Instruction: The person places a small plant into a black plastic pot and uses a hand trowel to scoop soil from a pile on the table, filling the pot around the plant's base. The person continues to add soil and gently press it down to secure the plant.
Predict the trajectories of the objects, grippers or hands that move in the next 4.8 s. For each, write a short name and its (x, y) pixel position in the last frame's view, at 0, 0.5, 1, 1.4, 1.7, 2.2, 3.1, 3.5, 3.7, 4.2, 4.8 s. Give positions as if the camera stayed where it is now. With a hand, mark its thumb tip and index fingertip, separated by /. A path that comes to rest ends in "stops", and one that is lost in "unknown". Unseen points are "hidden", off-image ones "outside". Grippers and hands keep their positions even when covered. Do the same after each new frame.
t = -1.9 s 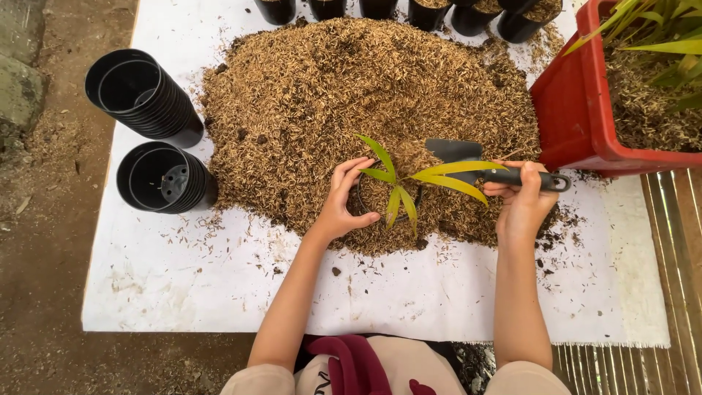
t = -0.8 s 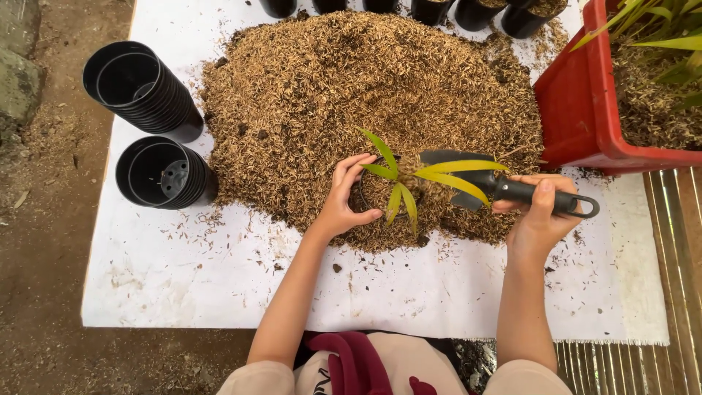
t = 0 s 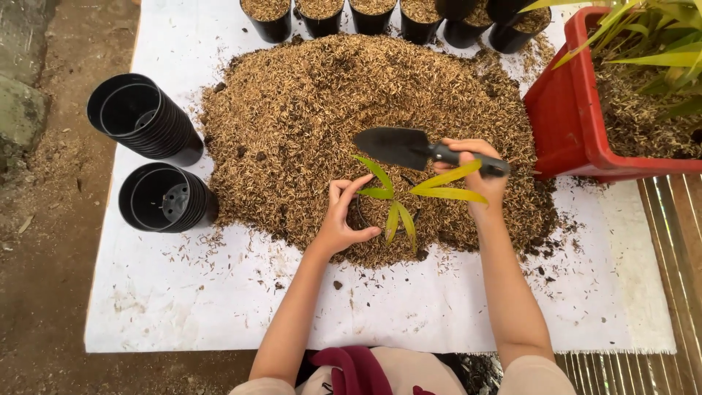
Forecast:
black hand trowel: (428, 151) (456, 144) (466, 141) (445, 151) (442, 150) (439, 136) (442, 139) (454, 146) (480, 133) (487, 157) (431, 147)
left hand: (383, 232)/(369, 179) (382, 234)/(369, 178) (383, 233)/(370, 178) (383, 231)/(371, 176) (379, 222)/(359, 167) (373, 219)/(342, 167) (376, 219)/(359, 174) (376, 221)/(375, 196) (376, 220)/(376, 198) (378, 222)/(356, 176) (379, 222)/(366, 181)
right hand: (460, 150)/(453, 151) (485, 140)/(479, 143) (492, 141)/(485, 142) (482, 140)/(467, 145) (483, 141)/(466, 145) (483, 108)/(464, 116) (497, 113)/(479, 117) (510, 123)/(492, 129) (537, 124)/(518, 125) (530, 140)/(518, 145) (472, 134)/(457, 140)

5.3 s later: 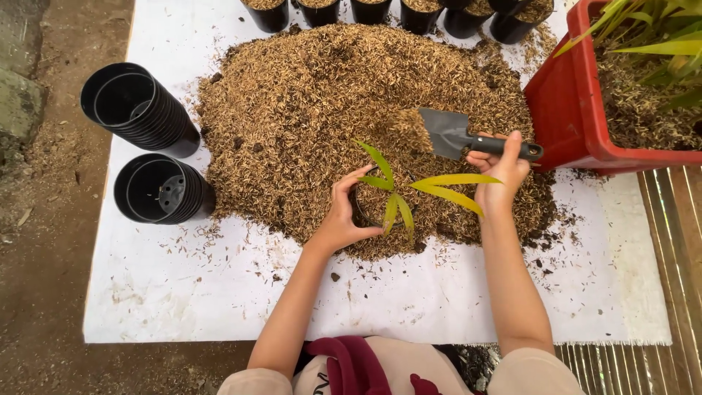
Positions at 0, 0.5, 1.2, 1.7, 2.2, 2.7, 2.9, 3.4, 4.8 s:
black hand trowel: (465, 139) (508, 171) (471, 193) (479, 194) (481, 196) (491, 181) (500, 173) (482, 169) (425, 123)
left hand: (389, 235)/(364, 179) (397, 222)/(350, 167) (400, 228)/(353, 169) (397, 228)/(352, 169) (397, 229)/(353, 168) (394, 233)/(357, 168) (392, 233)/(363, 165) (395, 228)/(364, 172) (395, 228)/(367, 170)
right hand: (518, 134)/(497, 139) (565, 167)/(542, 167) (519, 166)/(507, 176) (527, 166)/(518, 180) (528, 169)/(519, 181) (546, 162)/(533, 173) (560, 159)/(542, 167) (540, 165)/(526, 170) (470, 117)/(457, 118)

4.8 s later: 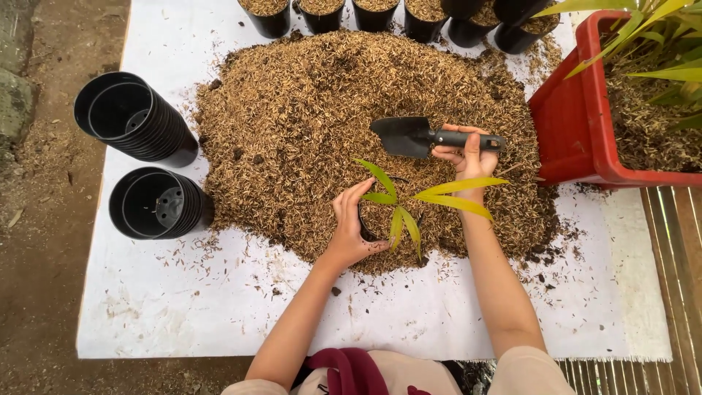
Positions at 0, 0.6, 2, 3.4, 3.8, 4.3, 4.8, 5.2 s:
black hand trowel: (430, 137) (429, 139) (506, 185) (497, 219) (513, 212) (495, 215) (491, 196) (482, 192)
right hand: (477, 133)/(464, 132) (476, 130)/(456, 137) (572, 172)/(544, 173) (557, 198)/(543, 205) (574, 197)/(565, 204) (553, 197)/(540, 204) (552, 188)/(536, 192) (546, 185)/(528, 189)

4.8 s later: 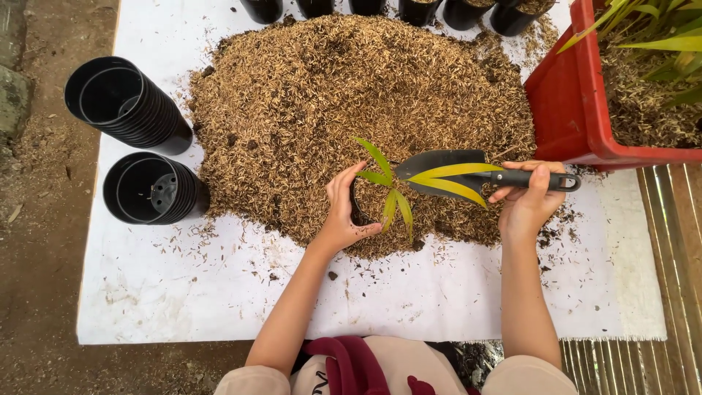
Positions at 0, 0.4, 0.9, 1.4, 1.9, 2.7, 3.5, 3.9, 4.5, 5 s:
black hand trowel: (485, 176) (476, 172) (465, 158) (434, 149) (483, 137) (473, 136) (482, 139) (519, 175) (462, 203) (473, 204)
right hand: (546, 164)/(530, 170) (540, 162)/(522, 167) (525, 143)/(509, 149) (483, 120)/(472, 129) (546, 130)/(533, 134) (512, 132)/(504, 134) (540, 136)/(521, 139) (577, 167)/(552, 171) (512, 181)/(499, 191) (524, 181)/(512, 192)

